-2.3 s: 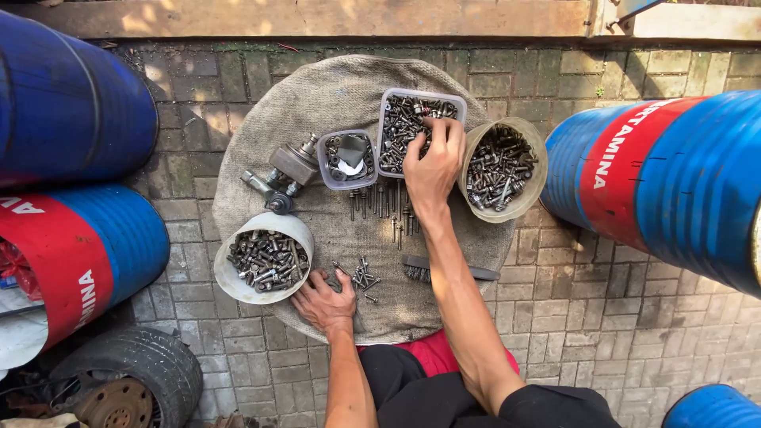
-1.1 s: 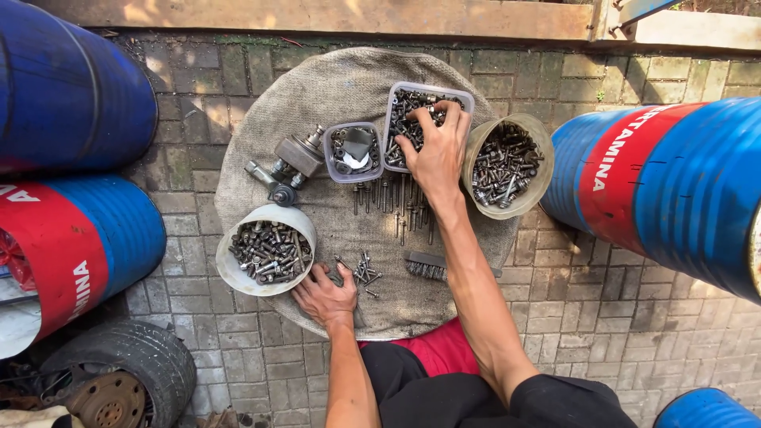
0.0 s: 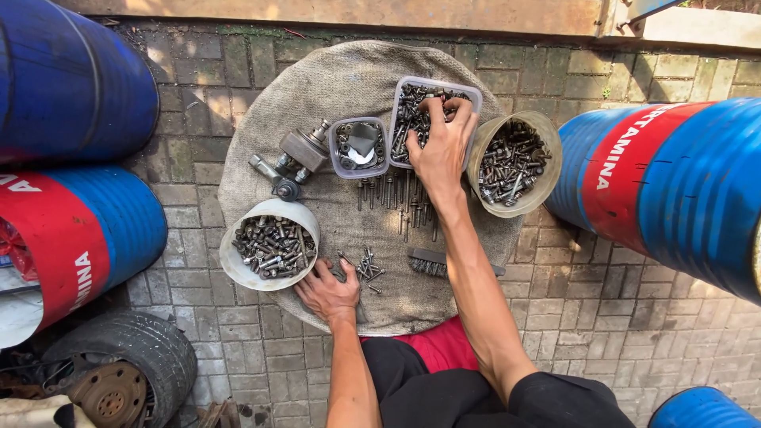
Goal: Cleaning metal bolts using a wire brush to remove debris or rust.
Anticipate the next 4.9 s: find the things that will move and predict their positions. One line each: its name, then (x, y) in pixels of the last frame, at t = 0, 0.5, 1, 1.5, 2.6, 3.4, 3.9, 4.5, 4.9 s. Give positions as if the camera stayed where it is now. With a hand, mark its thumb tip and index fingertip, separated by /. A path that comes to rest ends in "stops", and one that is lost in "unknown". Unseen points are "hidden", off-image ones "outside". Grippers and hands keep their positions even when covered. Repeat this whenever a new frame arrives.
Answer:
silver metal bolt: hidden hidden (419, 123) (437, 110) (444, 128) (439, 143) hidden hidden hidden
right hand: (412, 132)/(421, 108) (404, 137)/(414, 134) (409, 121)/(414, 125) (440, 111)/(432, 108) (454, 128)/(445, 117) (461, 118)/(452, 126) (441, 120)/(450, 97) (421, 123)/(416, 124) (404, 135)/(409, 122)

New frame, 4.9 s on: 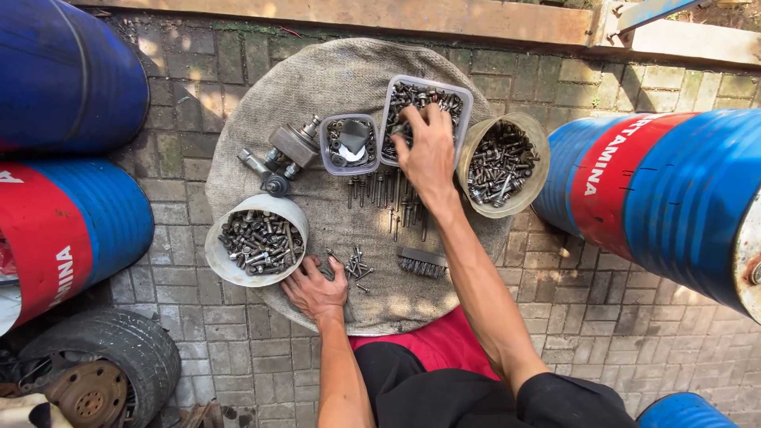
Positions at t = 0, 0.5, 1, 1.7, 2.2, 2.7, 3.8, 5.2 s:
right hand: (397, 134)/(403, 120) (394, 151)/(411, 112) (430, 120)/(418, 118) (428, 123)/(428, 115) (437, 143)/(424, 114) (427, 160)/(434, 128) (387, 159)/(413, 124) (425, 133)/(435, 122)

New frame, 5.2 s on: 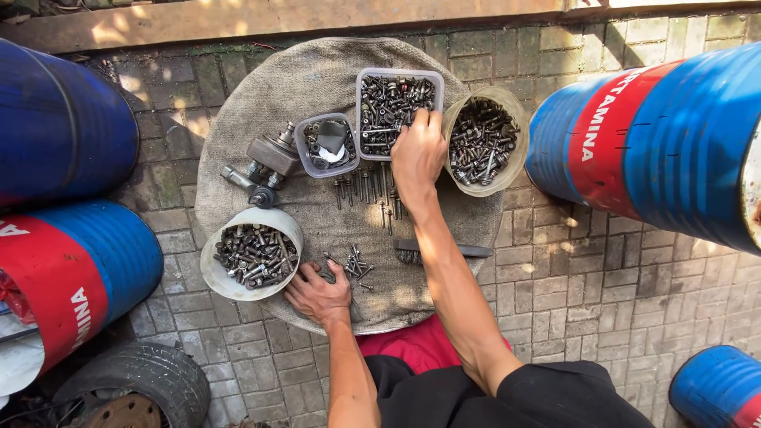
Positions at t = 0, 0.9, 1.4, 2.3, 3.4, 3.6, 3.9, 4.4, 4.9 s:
dark round washer: hidden hidden (391, 136) (402, 91) stops
right hand: (406, 127)/(414, 116) (410, 112)/(409, 112) (403, 142)/(418, 128) (385, 171)/(416, 135) (402, 178)/(424, 151) (391, 173)/(409, 143) (400, 154)/(433, 117) (400, 123)/(412, 101) (358, 152)/(391, 133)

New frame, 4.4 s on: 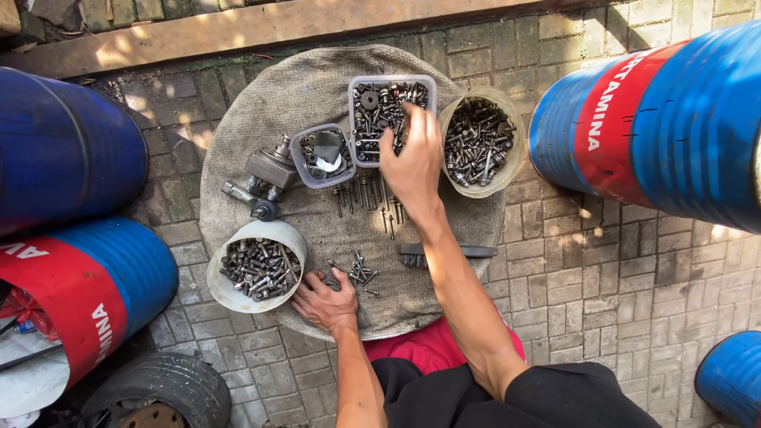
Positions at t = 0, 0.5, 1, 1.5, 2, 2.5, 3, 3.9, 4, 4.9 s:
left hand: (332, 267)/(323, 276) (333, 267)/(324, 276) (333, 267)/(324, 276) (335, 265)/(325, 275) (337, 265)/(327, 274) (340, 267)/(329, 275) (350, 266)/(336, 269) (346, 268)/(334, 269) (343, 266)/(332, 267) (352, 260)/(329, 257)
right hand: (392, 126)/(402, 103) (351, 158)/(384, 136) (334, 163)/(367, 128) (365, 133)/(373, 104) (396, 124)/(391, 122) (395, 140)/(392, 127) (284, 296)/(278, 281) (262, 286)/(235, 271) (262, 286)/(235, 271) (284, 288)/(281, 287)

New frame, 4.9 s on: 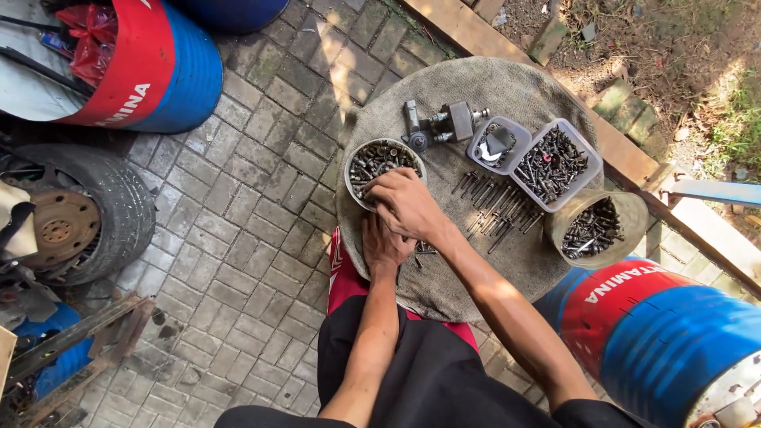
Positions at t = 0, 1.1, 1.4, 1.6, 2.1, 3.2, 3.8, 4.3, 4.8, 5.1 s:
wire brush: (491, 283) (491, 283) (491, 283) (491, 283) (479, 279) (523, 302) (508, 360) (550, 372) (633, 386) (655, 410)
long thin metal bolt: hidden hidden hidden hidden hidden (416, 235) (473, 341) (493, 359) (529, 406) (538, 411)
left hand: (413, 230)/(396, 214) (402, 233)/(395, 217) (411, 224)/(397, 213) (407, 220)/(393, 210) (399, 222)/(387, 219) (412, 238)/(409, 234) (468, 339)/(470, 331) (486, 354)/(490, 352) (523, 384)/(523, 392) (531, 389)/(534, 397)
right hand: (377, 203)/(373, 200) (392, 214)/(385, 204) (453, 224)/(458, 217) (487, 248)/(490, 248) (464, 274)/(474, 261) (531, 285)/(519, 296) (491, 336)/(495, 346) (523, 355)/(524, 359) (603, 354)/(614, 374) (609, 375)/(620, 397)

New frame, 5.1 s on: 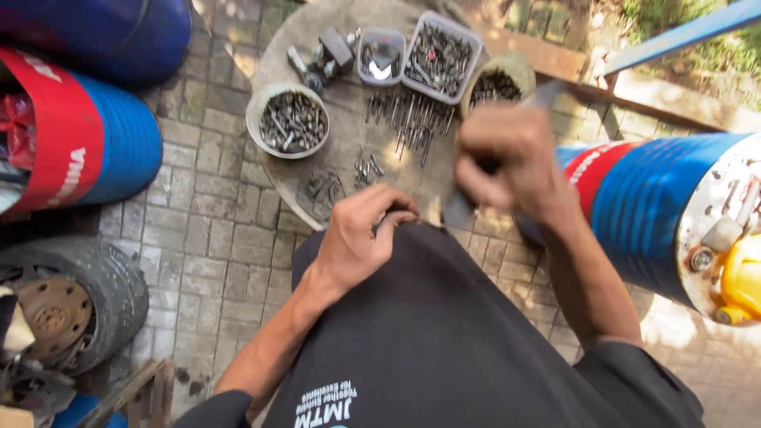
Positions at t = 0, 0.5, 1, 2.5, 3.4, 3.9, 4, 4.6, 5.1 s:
wire brush: (497, 163) (510, 151) (491, 191) (503, 223) (457, 199) (463, 192) (490, 190) (496, 226) (533, 183)
long thin metal bolt: (427, 222) (430, 240) hidden hidden (413, 219) (416, 231) stops
left hand: (414, 207)/(418, 211) (413, 221)/(415, 231) (416, 226)/(417, 230) (387, 240)/(403, 222) (397, 209)/(399, 213) (410, 229)/(412, 230) (404, 221)/(404, 223) (407, 214)/(409, 219) (403, 220)/(405, 227)
right hand: (450, 152)/(474, 171) (446, 157)/(465, 170) (412, 213)/(415, 226) (430, 257)/(461, 254) (433, 193)/(461, 212) (423, 196)/(421, 203) (426, 185)/(446, 203) (424, 229)/(414, 229) (428, 175)/(451, 187)

